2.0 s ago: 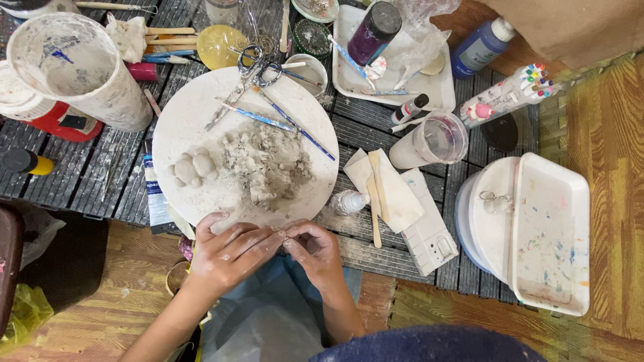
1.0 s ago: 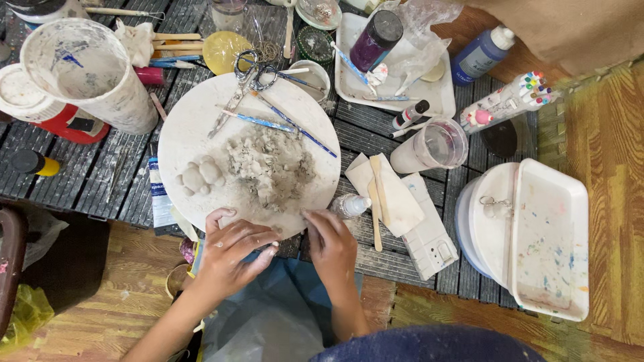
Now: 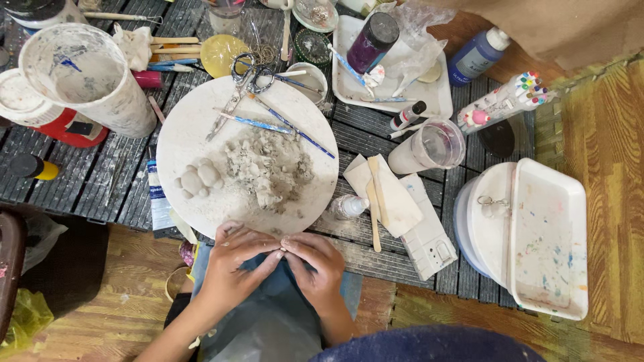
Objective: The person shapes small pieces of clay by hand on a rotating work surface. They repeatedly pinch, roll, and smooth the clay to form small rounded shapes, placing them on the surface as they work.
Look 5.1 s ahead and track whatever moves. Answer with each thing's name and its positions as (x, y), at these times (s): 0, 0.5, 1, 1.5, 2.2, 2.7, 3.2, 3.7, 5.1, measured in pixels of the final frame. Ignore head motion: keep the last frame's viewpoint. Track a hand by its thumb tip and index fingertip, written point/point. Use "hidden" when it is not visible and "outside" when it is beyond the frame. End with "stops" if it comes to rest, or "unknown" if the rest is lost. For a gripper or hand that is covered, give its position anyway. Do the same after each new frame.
small gray clay piece: (283, 246) (283, 251) (287, 248) (279, 248) (299, 256) (312, 259) (314, 256) hidden hidden
left hand: (279, 257)/(281, 245) (280, 260)/(281, 252) (284, 255)/(283, 247) (251, 239)/(264, 236) (219, 233)/(232, 218) (223, 228)/(229, 213) (218, 227)/(227, 209) (228, 209)/(276, 201) (217, 203)/(279, 182)
right hand: (284, 249)/(288, 239) (284, 251)/(286, 245) (291, 249)/(299, 237) (313, 253)/(306, 249) (309, 249)/(309, 249) (320, 251)/(319, 248) (325, 246)/(317, 240) (262, 257)/(266, 226) (258, 258)/(259, 238)

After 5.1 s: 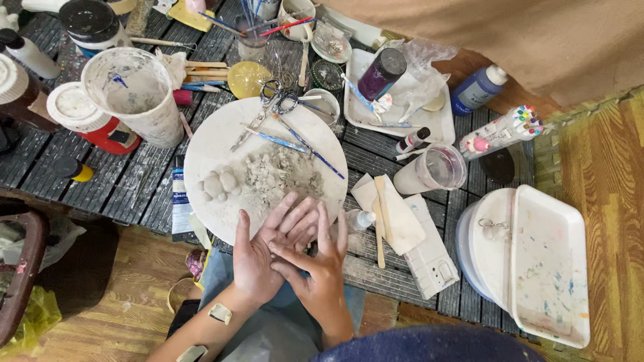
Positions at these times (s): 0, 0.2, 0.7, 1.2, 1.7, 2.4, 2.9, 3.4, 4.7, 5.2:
left hand: (240, 211)/(296, 194) (242, 214)/(297, 200) (208, 240)/(243, 220) (284, 256)/(285, 240) (309, 250)/(311, 230) (302, 249)/(308, 230) (283, 232)/(278, 230) (285, 219)/(287, 211) (303, 249)/(299, 235) (306, 247)/(305, 232)
right hand: (274, 263)/(276, 244) (275, 264)/(277, 252) (326, 258)/(329, 254) (324, 252)/(330, 246) (323, 246)/(325, 239) (324, 246)/(327, 236) (319, 244)/(318, 239) (313, 249)/(313, 242) (319, 242)/(323, 234) (320, 242)/(323, 233)

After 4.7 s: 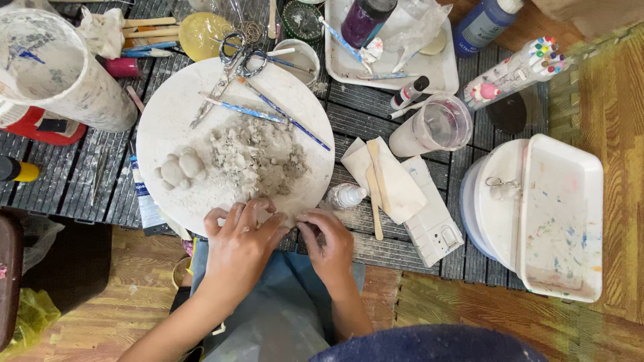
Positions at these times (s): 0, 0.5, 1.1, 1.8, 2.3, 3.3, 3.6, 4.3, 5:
small gray clay piece: (291, 221) (292, 220) (289, 213) (281, 220) (282, 224) stops
left hand: (282, 233)/(276, 218) (284, 231)/(282, 215) (253, 211)/(247, 191) (242, 222)/(237, 206) (230, 231)/(233, 220) (253, 244)/(251, 234) (269, 245)/(268, 238) (275, 243)/(262, 233) (268, 240)/(265, 224)
right hand: (300, 223)/(304, 214) (302, 222)/(304, 213) (295, 214)/(295, 206) (292, 225)/(285, 215) (286, 226)/(286, 219) (285, 230)/(289, 222) (292, 235)/(292, 227) (296, 234)/(298, 225) (292, 231)/(294, 221)

